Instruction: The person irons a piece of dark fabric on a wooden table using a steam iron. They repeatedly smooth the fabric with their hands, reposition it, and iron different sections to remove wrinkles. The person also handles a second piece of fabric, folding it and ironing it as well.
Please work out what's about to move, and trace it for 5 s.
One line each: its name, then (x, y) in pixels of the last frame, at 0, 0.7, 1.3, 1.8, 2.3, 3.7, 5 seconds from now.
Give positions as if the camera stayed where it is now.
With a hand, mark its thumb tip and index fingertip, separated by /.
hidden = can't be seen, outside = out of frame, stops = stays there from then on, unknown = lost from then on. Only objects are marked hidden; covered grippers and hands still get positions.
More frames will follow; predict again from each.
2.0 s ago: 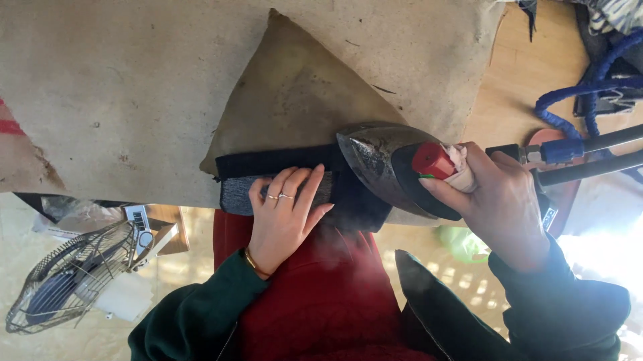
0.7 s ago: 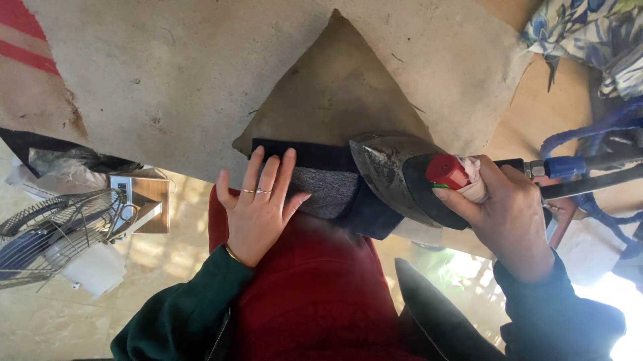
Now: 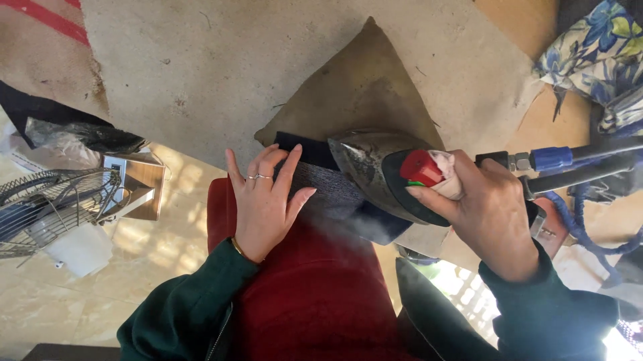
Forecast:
steam iron with red handle: (407, 178) (382, 173) (340, 164) (335, 171) (417, 208) (545, 255) (545, 255)
dark navy fabric piece with grey lining: (332, 186) (301, 191) (299, 200) (299, 200) (340, 177) (388, 183) (390, 187)
left hand: (314, 185)/(298, 149) (282, 156)/(281, 161) (243, 153)/(241, 146) (235, 189)/(238, 189) (266, 171)/(279, 163) (381, 171)/(380, 148) (282, 87)/(280, 80)
right hand: (415, 191)/(451, 167) (388, 184)/(430, 167) (339, 174)/(369, 145) (322, 190)/(361, 161) (420, 240)/(456, 213) (397, 228)/(402, 225) (451, 244)/(460, 254)

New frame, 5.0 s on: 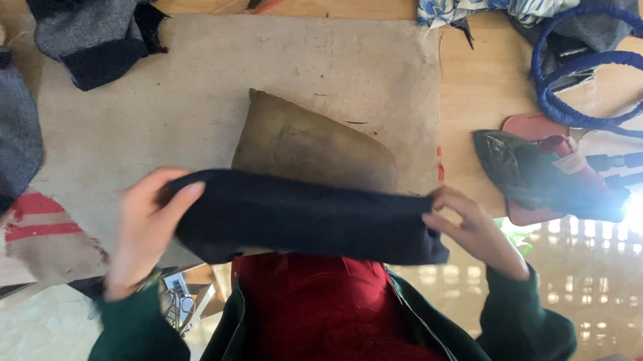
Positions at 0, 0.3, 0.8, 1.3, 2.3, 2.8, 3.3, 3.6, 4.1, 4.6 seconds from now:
steam iron with red handle: (541, 170) (541, 170) (541, 170) (541, 170) (541, 170) (541, 166) (537, 169) (466, 179) (412, 165) (336, 154)
dark navy fabric piece with grey lining: (306, 219) (315, 195) (312, 198) (320, 197) (316, 200) (312, 201) (308, 199) (305, 200) (303, 197) (291, 199)
left hand: (200, 188)/(200, 181) (253, 171)/(245, 146) (346, 210)/(343, 166) (360, 214)/(351, 171) (386, 215)/(389, 177) (392, 218)/(391, 175) (392, 217)/(387, 172) (390, 215)/(373, 180) (300, 183)/(286, 162) (246, 170)/(241, 157)
right hand: (425, 218)/(438, 221) (411, 182)/(407, 179) (387, 196)/(389, 194) (384, 214)/(399, 180) (381, 212)/(396, 181) (559, 162)/(588, 147) (562, 164)/(556, 165) (470, 196)/(501, 182) (418, 184)/(451, 163) (340, 169)/(370, 144)

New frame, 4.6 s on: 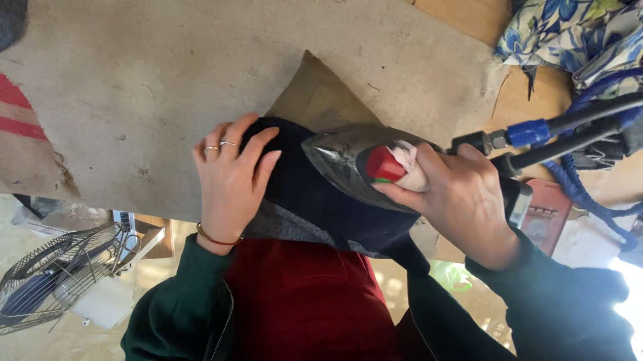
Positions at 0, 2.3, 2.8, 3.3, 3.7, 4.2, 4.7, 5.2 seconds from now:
steam iron with red handle: (387, 170) (519, 245) (549, 240) stops
dark navy fabric piece with grey lining: (311, 196) (329, 201) (332, 203) (267, 181) (270, 182) (275, 180) (275, 186) (287, 187)
left hand: (277, 149)/(275, 131) (240, 133)/(229, 114) (239, 142)/(232, 133) (116, 124)/(83, 103) (362, 199)/(376, 172) (368, 220)/(374, 173) (355, 203)/(376, 181) (366, 192)/(382, 169)
right hand: (378, 184)/(424, 172) (549, 241)/(549, 241) (483, 234)/(493, 213) (375, 219)/(391, 218) (373, 214)/(386, 208) (379, 178)/(378, 167) (387, 235)/(395, 233) (417, 216)/(423, 214)

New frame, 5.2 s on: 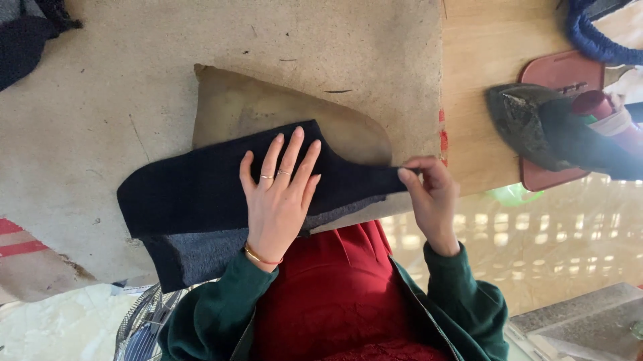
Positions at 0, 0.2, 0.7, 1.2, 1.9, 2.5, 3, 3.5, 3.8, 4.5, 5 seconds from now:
steam iron with red handle: (563, 128) (563, 128) (563, 128) (571, 125) (423, 172) (332, 144) (289, 158) (259, 173) (225, 170) (367, 183) (333, 179)
dark navy fabric piece with grey lining: (246, 201) (245, 197) (246, 196) (243, 195) (241, 195) (239, 197) (236, 194) (225, 199) (225, 199) (225, 199) (240, 189)
left hand: (319, 174)/(322, 143) (303, 173)/(301, 141) (302, 181)/(305, 152) (309, 191)/(308, 156) (307, 188)/(302, 160) (287, 180)/(272, 175) (167, 168)/(166, 148) (106, 160)/(77, 137) (81, 182)/(64, 175) (172, 173)/(159, 150) (169, 177)/(153, 160)
right hand: (397, 168)/(403, 163) (382, 162)/(387, 156) (380, 162)/(391, 155) (581, 120)/(612, 100) (433, 196)/(460, 165) (340, 140)/(372, 105) (298, 164)/(327, 125) (263, 182)/(292, 143) (221, 192)/(244, 154) (370, 229)/(394, 193) (330, 223)/(364, 192)

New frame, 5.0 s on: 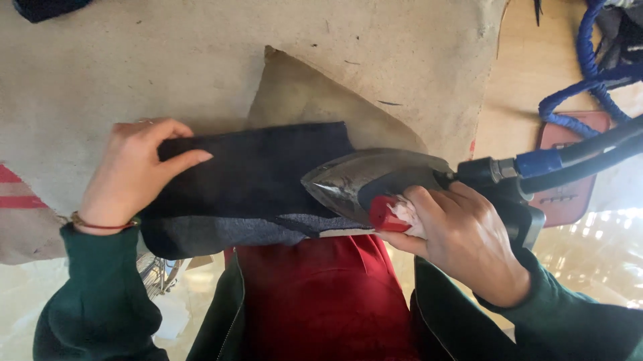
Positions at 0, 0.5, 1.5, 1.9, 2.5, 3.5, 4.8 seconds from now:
steam iron with red handle: (392, 193) (386, 186) (349, 182) (421, 193) (479, 188) (589, 183) (587, 184)
dark navy fabric piece with grey lining: (266, 183) (252, 187) (251, 186) (253, 186) (246, 183) (253, 185) (276, 179)
olive-brown pressing cushion: (321, 108) (321, 108) (321, 108) (321, 108) (321, 108) (321, 108) (348, 85)
left hand: (205, 158)/(190, 136) (153, 164)/(132, 161) (121, 164)/(118, 156) (125, 163)/(121, 154) (122, 159)/(115, 150) (126, 173)/(119, 167) (164, 160)/(159, 149)
right hand: (376, 234)/(417, 210) (380, 221)/(417, 193) (355, 196)/(388, 172) (428, 219)/(458, 195) (491, 197)/(516, 187) (570, 144)/(578, 150) (456, 103)/(461, 94)

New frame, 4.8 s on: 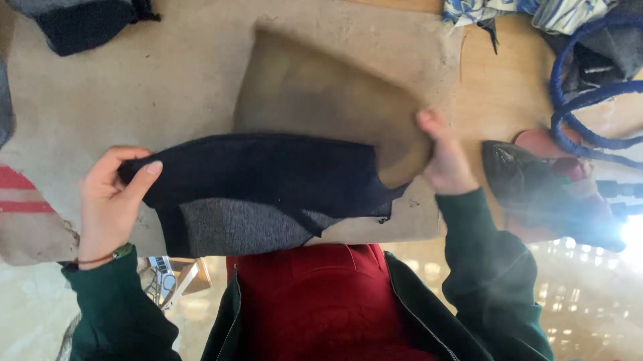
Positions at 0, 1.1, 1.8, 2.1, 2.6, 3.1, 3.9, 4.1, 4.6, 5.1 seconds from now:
steam iron with red handle: (548, 189) (548, 189) (548, 189) (548, 189) (548, 189) (541, 191) (335, 143) (322, 146) (233, 139) (235, 145)
dark navy fabric piece with grey lining: (261, 189) (247, 179) (250, 180) (249, 180) stops
olive-brown pressing cushion: (327, 105) (397, 50) stops
left hand: (157, 164)/(154, 155) (334, 173)/(328, 137) (337, 166)/(330, 131) (339, 169)/(331, 132) (344, 196)/(345, 154) (330, 220)/(331, 181) (307, 212)/(294, 175) (266, 202)/(245, 169) (255, 210)/(230, 181) (270, 235)/(257, 207)
right hand: (419, 118)/(424, 110) (387, 172)/(390, 164) (345, 125)/(332, 114) (355, 141)/(350, 130) (465, 178)/(505, 167) (551, 184)/(570, 186) (332, 124)/(364, 117) (320, 136)/(350, 122) (222, 142)/(251, 111) (220, 147)/(251, 116)

